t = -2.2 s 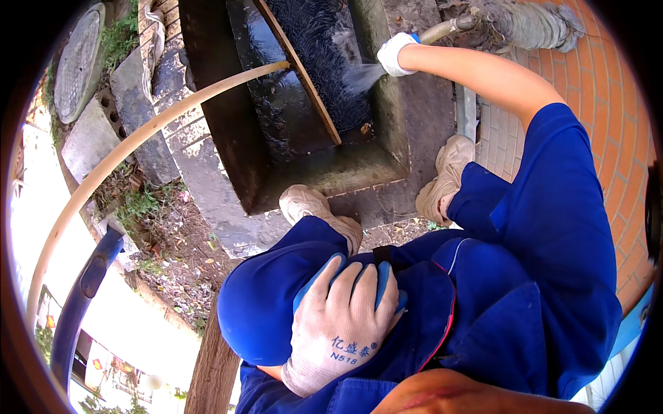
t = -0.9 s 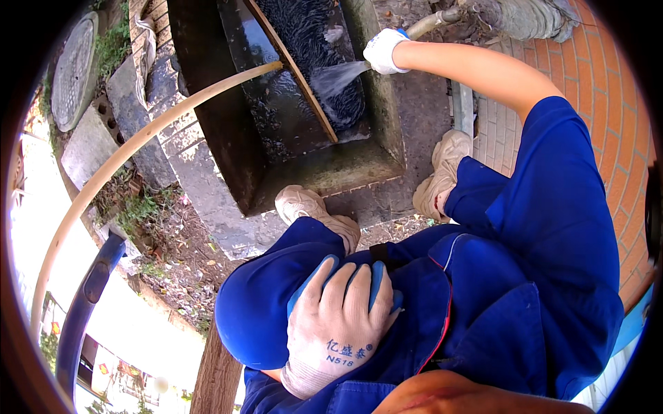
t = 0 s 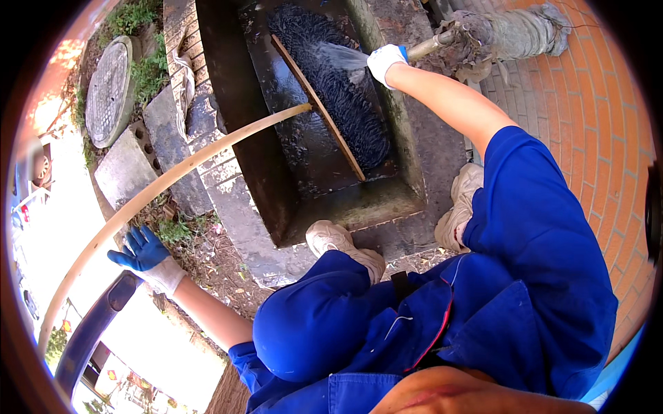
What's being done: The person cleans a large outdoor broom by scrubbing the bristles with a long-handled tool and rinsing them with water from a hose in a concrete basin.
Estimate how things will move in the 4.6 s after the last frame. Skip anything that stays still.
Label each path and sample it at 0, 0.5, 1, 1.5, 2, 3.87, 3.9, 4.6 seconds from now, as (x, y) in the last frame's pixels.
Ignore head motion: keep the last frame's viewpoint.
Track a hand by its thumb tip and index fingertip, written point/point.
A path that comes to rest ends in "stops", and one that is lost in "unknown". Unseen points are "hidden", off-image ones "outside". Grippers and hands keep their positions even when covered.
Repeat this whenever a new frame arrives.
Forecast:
wide mop with wooden handle and dark strands: (314, 106) (313, 105) (314, 104) (313, 104) (313, 104) (280, 100) (279, 102) (330, 98)
short beige water hose: (416, 52) (414, 48) (411, 43) (411, 42) (412, 43) (400, 59) (400, 59) (422, 45)
left hand: (115, 254)/(117, 243) (114, 208)/(124, 202) stops
right hand: (381, 69)/(383, 66) (377, 57)/(379, 57) (371, 49)/(372, 49) (366, 47)/(368, 47) (368, 52)/(371, 47) (224, 137)/(213, 149) (229, 133)/(219, 145) (356, 66)/(356, 50)

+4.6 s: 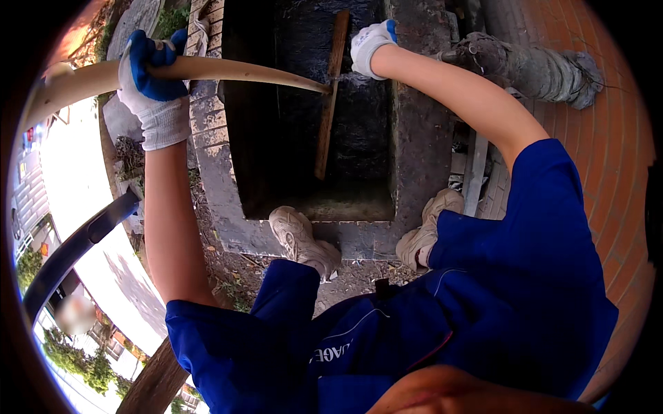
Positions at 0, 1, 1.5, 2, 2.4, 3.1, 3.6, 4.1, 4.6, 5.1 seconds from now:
wide mop with wooden handle and dark strands: (329, 89) (326, 102) (335, 92) stops
short beige water hose: (435, 58) (441, 49) (433, 49) (442, 43) (442, 44) (437, 55) stops
left hand: (142, 37)/(154, 42) (542, 148)/(532, 97) (291, 227)/(299, 232) (289, 212)/(302, 225) (297, 210)/(300, 208) stops
right hand: (362, 63)/(367, 47) (380, 61)/(392, 55) (385, 49)/(390, 49) (390, 38)/(395, 39) (386, 39)/(392, 40) (384, 65)/(391, 63) (384, 85)/(391, 80) (384, 90)/(389, 85) (385, 92)/(390, 85) (383, 85)/(389, 79)

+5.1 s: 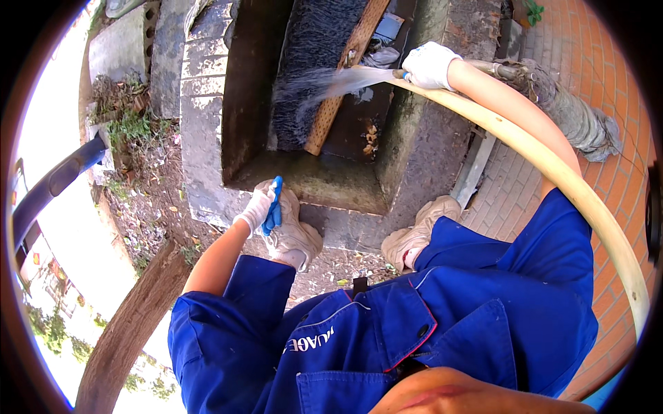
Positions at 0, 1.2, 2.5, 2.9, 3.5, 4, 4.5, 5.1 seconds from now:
left hand: (278, 180)/(282, 186) (274, 183)/(277, 183) (273, 184)/(276, 182) (272, 185)/(274, 181) (273, 184)/(276, 182) (272, 185)/(275, 182) (273, 185)/(275, 180) (252, 187)/(257, 211)
right hand: (411, 76)/(418, 71) (416, 42)/(421, 42) (417, 28)/(421, 30) (416, 39)/(419, 38) (420, 43)/(422, 42) (412, 53)/(416, 52) (411, 44)/(414, 45) (398, 42)/(412, 2)

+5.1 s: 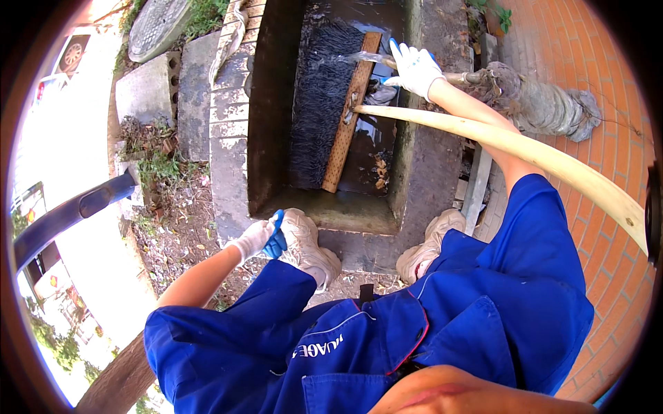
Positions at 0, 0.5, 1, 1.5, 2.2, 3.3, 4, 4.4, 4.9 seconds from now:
wide mop with wooden handle and dark strands: (353, 108) (353, 108) (348, 108) (339, 108) (370, 110) stops
short beige water hose: (449, 78) (393, 93) (393, 93) (393, 93) (393, 93) (417, 93) (425, 90) (428, 91) (433, 83)
left hand: (276, 215)/(281, 237) (285, 220)/(290, 229) (304, 212)/(306, 215) (305, 209)/(307, 213) (306, 209)/(308, 215) (306, 210)/(309, 216) (303, 210)/(307, 212) stops
right hand: (387, 78)/(392, 40) (429, 106)/(413, 92) (424, 139)/(423, 127) (428, 102)/(435, 101) (446, 104)/(459, 107) (398, 102)/(409, 97) (404, 100)/(412, 93) (400, 102)/(412, 90) (408, 78)/(416, 77)

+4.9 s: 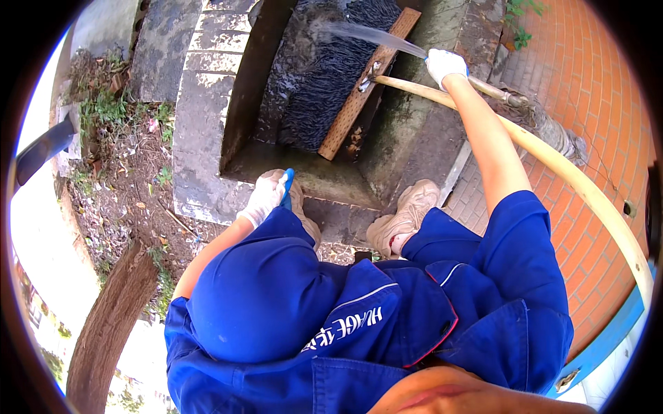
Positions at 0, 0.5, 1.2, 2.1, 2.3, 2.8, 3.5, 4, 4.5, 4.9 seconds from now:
right hand: (429, 59)/(435, 60) (444, 54)/(444, 55) (420, 74)/(423, 75) (418, 94)/(397, 83) (415, 94)/(413, 89) (416, 93)/(393, 82) (416, 95)/(413, 91) (416, 95)/(393, 82) (420, 98)/(421, 98) (420, 99)/(422, 98)

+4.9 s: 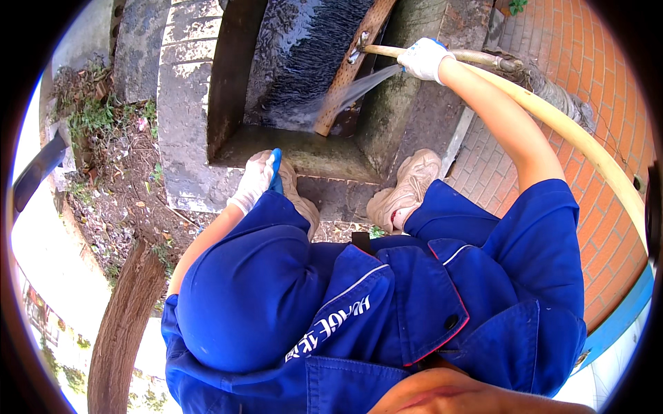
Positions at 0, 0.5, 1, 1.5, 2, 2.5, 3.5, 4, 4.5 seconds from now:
right hand: (412, 65)/(414, 64) (406, 61)/(387, 52) (407, 61)/(388, 53) (409, 61)/(412, 61) (407, 52)/(409, 51) (408, 50)/(410, 48) (407, 51)/(407, 49) (418, 27)/(420, 28) (429, 17)/(430, 18)

